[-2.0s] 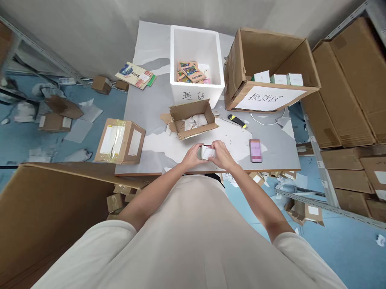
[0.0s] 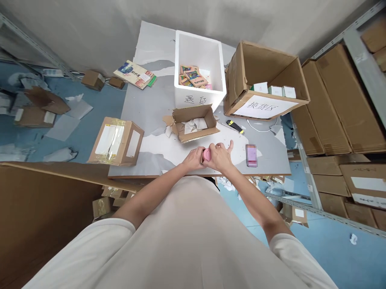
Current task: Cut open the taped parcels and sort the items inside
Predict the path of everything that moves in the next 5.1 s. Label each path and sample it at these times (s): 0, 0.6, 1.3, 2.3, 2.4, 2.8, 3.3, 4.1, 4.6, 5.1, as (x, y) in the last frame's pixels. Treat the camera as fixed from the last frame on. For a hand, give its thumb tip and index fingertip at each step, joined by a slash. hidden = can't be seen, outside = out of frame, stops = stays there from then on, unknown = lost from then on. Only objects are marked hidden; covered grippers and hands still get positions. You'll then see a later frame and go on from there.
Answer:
small white and green product box: (206, 157) (214, 158) (218, 164) (218, 164) (218, 164) (218, 164) (218, 164) (214, 148) (211, 148) (213, 154)
pink bottle: (207, 154) (221, 135) (219, 140) (220, 134) (219, 133) (217, 135) (220, 137) (227, 151) (229, 149) (221, 149)
left hand: (207, 164)/(206, 151) (217, 155)/(210, 137) (219, 170)/(210, 143) (209, 155)/(203, 147) (203, 151)/(203, 146) (194, 145)/(205, 145) (199, 148)/(209, 148) (215, 171)/(212, 143) (210, 159)/(207, 149) (217, 162)/(208, 156)
right hand: (205, 158)/(208, 151) (245, 141)/(236, 136) (242, 118)/(228, 112) (240, 119)/(237, 108) (238, 122)/(236, 107) (233, 122)/(235, 112) (244, 122)/(237, 113) (246, 146)/(248, 141) (249, 146)/(251, 140) (226, 155)/(232, 145)

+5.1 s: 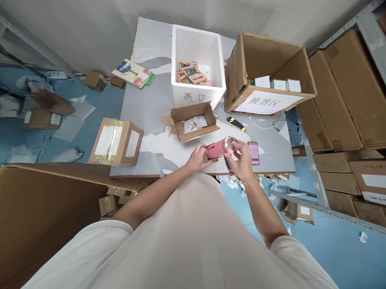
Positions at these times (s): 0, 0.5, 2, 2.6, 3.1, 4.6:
small white and green product box: (209, 155) (208, 152) (206, 153) (211, 151) (213, 153) (249, 77)
pink bottle: (220, 149) (211, 150) hidden hidden hidden hidden
left hand: (217, 162)/(207, 156) (212, 162)/(208, 147) (207, 163)/(207, 148) (208, 162)/(209, 145) (211, 162)/(209, 149) (189, 142)/(188, 133)
right hand: (225, 155)/(231, 145) (208, 154)/(214, 151) (209, 153)/(205, 145) (211, 146)/(208, 148) (211, 148)/(208, 148) (247, 76)/(251, 77)

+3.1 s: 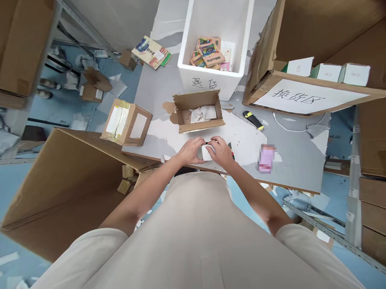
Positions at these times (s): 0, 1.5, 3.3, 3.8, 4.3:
small white and green product box: (207, 153) (280, 61) (279, 52) stops
open cardboard parcel with torn flaps: (198, 112) (197, 116) (209, 134) (247, 169) (244, 213)
left hand: (206, 160)/(207, 146) (188, 134)/(189, 125) (188, 152)/(185, 141) (214, 181)/(225, 159) (256, 213)/(257, 210)
right hand: (207, 146)/(206, 145) (278, 57)/(285, 58) (210, 156)/(233, 150) (259, 225)/(269, 210) (244, 259)/(256, 259)

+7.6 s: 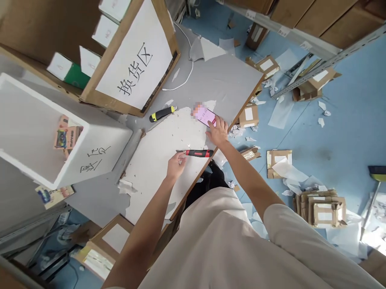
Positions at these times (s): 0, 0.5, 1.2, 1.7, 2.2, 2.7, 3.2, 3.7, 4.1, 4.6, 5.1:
cardboard parcel with yellow tape and white labels: (107, 249) (107, 249) (98, 270) (143, 199) (152, 184) (155, 189) (161, 181) (153, 183) (154, 190) (161, 185) (156, 191)
left hand: (185, 158)/(184, 153) (170, 189)/(167, 182) (112, 282)/(117, 272) (141, 219)/(133, 210) (161, 211)/(149, 202) (144, 209)/(149, 203) (161, 210)/(154, 200) (155, 210)/(155, 203) (138, 208)/(150, 207) (160, 212)/(154, 202) (142, 211)/(149, 207)
right hand: (207, 132)/(208, 122) (182, 169)/(177, 166) (95, 256)/(98, 238) (158, 199)/(165, 187) (175, 183)/(170, 167) (165, 175)/(168, 168) (185, 172)/(179, 162) (175, 176)/(174, 169) (160, 173)/(169, 170) (183, 179)/(176, 166) (166, 175)/(170, 172)

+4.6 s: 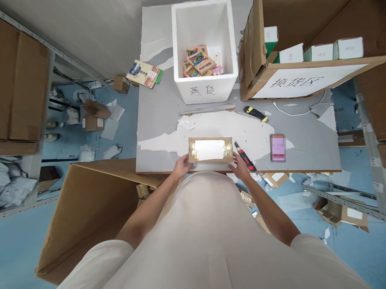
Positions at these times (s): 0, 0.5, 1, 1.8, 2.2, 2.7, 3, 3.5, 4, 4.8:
red and black utility knife: (245, 158) (245, 158) (245, 158) (245, 158) (243, 155) (241, 152) (236, 140) (213, 146) (210, 147) (224, 149)
left hand: (193, 164)/(192, 154) (190, 150)/(190, 153) (186, 149)/(190, 151) (191, 155)/(191, 156) (191, 148)/(190, 154) (188, 151)/(187, 152) (202, 167)/(204, 158) (199, 161)/(206, 154) stops
right hand: (228, 164)/(230, 152) (229, 151)/(227, 151) (231, 150)/(227, 148) (229, 153)/(229, 156) (227, 146)/(228, 151) (242, 161)/(244, 152) (237, 149)/(236, 134) (218, 150)/(202, 147) (213, 152)/(199, 148) (234, 151)/(218, 148)

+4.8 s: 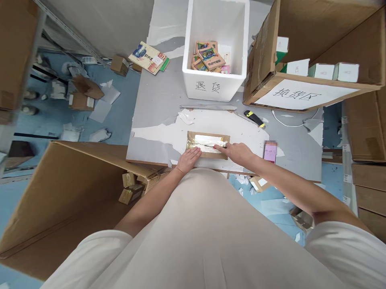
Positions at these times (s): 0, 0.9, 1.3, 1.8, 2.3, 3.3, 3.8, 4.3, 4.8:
cardboard parcel with yellow tape and white labels: (207, 145) (209, 141) (212, 142) (213, 142) (213, 143) (212, 140) (212, 140) (209, 133) (211, 134)
red and black utility knife: (222, 148) (243, 147) (237, 147) (236, 154) (235, 154) (230, 139) (231, 166) (242, 130) (238, 138)
left hand: (196, 157)/(203, 152) (203, 154)/(206, 148) (206, 155)/(205, 129) (206, 155)/(204, 130) (207, 154)/(205, 129) (207, 153)/(198, 140) (210, 124)/(210, 114) (194, 139)/(189, 139) (209, 148)/(204, 122)
right hand: (231, 151)/(216, 146) (246, 156)/(248, 143) (241, 162)/(238, 146) (239, 168)/(234, 150) (242, 172)/(236, 154) (227, 141)/(226, 136) (230, 161)/(227, 161) (238, 130)/(236, 128) (239, 148)/(238, 134)

